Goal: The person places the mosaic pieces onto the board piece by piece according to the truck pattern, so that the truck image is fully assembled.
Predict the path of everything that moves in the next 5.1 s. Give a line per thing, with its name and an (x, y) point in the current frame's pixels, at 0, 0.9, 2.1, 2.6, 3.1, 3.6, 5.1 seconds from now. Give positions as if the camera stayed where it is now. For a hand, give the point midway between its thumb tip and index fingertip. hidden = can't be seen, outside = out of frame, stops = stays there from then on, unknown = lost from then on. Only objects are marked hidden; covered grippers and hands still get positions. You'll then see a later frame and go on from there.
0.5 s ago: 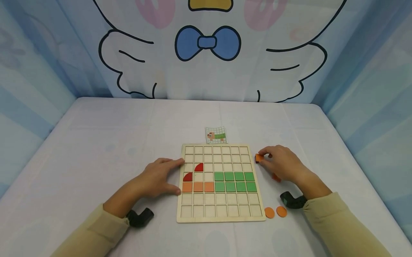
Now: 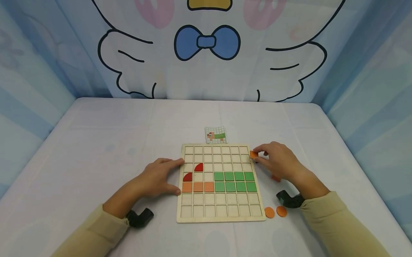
orange square tile: (254, 155) (229, 158) (210, 167) stops
right hand: (254, 156) (229, 160) (211, 168) stops

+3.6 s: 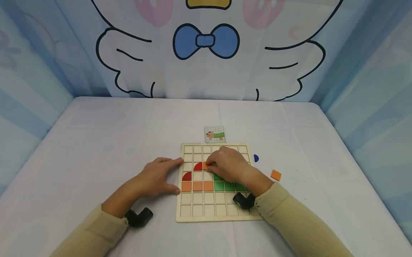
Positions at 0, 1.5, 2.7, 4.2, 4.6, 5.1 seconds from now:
right hand: (207, 166) (207, 167) (246, 162) (275, 174) (275, 175) (271, 177)

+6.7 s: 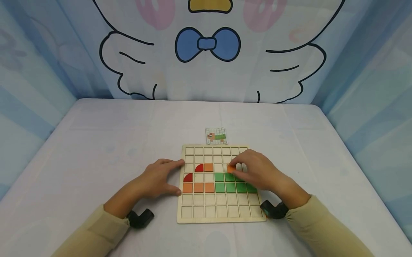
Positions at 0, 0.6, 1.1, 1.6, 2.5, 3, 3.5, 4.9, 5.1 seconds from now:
orange square tile: (231, 168) (220, 169) (214, 171) (210, 175) stops
right hand: (232, 169) (221, 168) (214, 171) (210, 175) stops

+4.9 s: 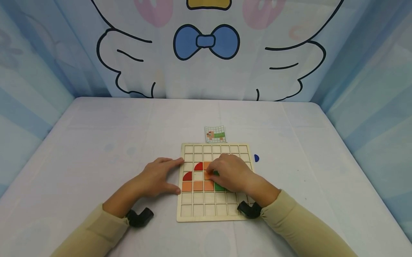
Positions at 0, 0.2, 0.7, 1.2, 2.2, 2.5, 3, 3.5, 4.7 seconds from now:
right hand: (209, 175) (210, 176) (209, 176) (209, 176) (242, 160) (250, 157) (256, 157) stops

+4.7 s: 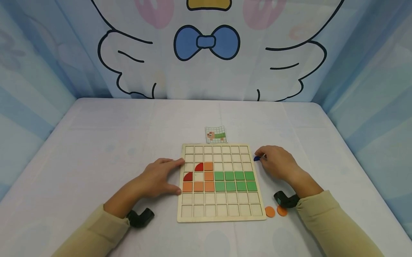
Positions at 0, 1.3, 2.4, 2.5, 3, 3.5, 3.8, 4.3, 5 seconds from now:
blue semicircle tile: (257, 158) (259, 156) (256, 158) (256, 158) (249, 159) (234, 161) (224, 163) (210, 169) (200, 174)
right hand: (259, 156) (258, 156) (257, 157) (257, 158) (251, 159) (236, 161) (226, 163) (211, 170) (202, 173)

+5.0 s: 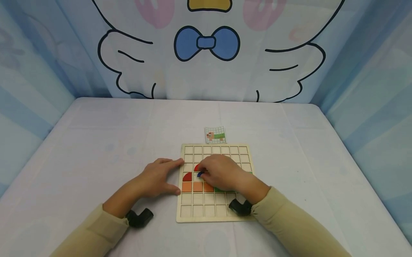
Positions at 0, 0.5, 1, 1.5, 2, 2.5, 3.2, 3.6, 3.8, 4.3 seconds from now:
right hand: (201, 173) (198, 175) (197, 175) (198, 176) (201, 172) (216, 169) (235, 174) (246, 180) (251, 184) (259, 196)

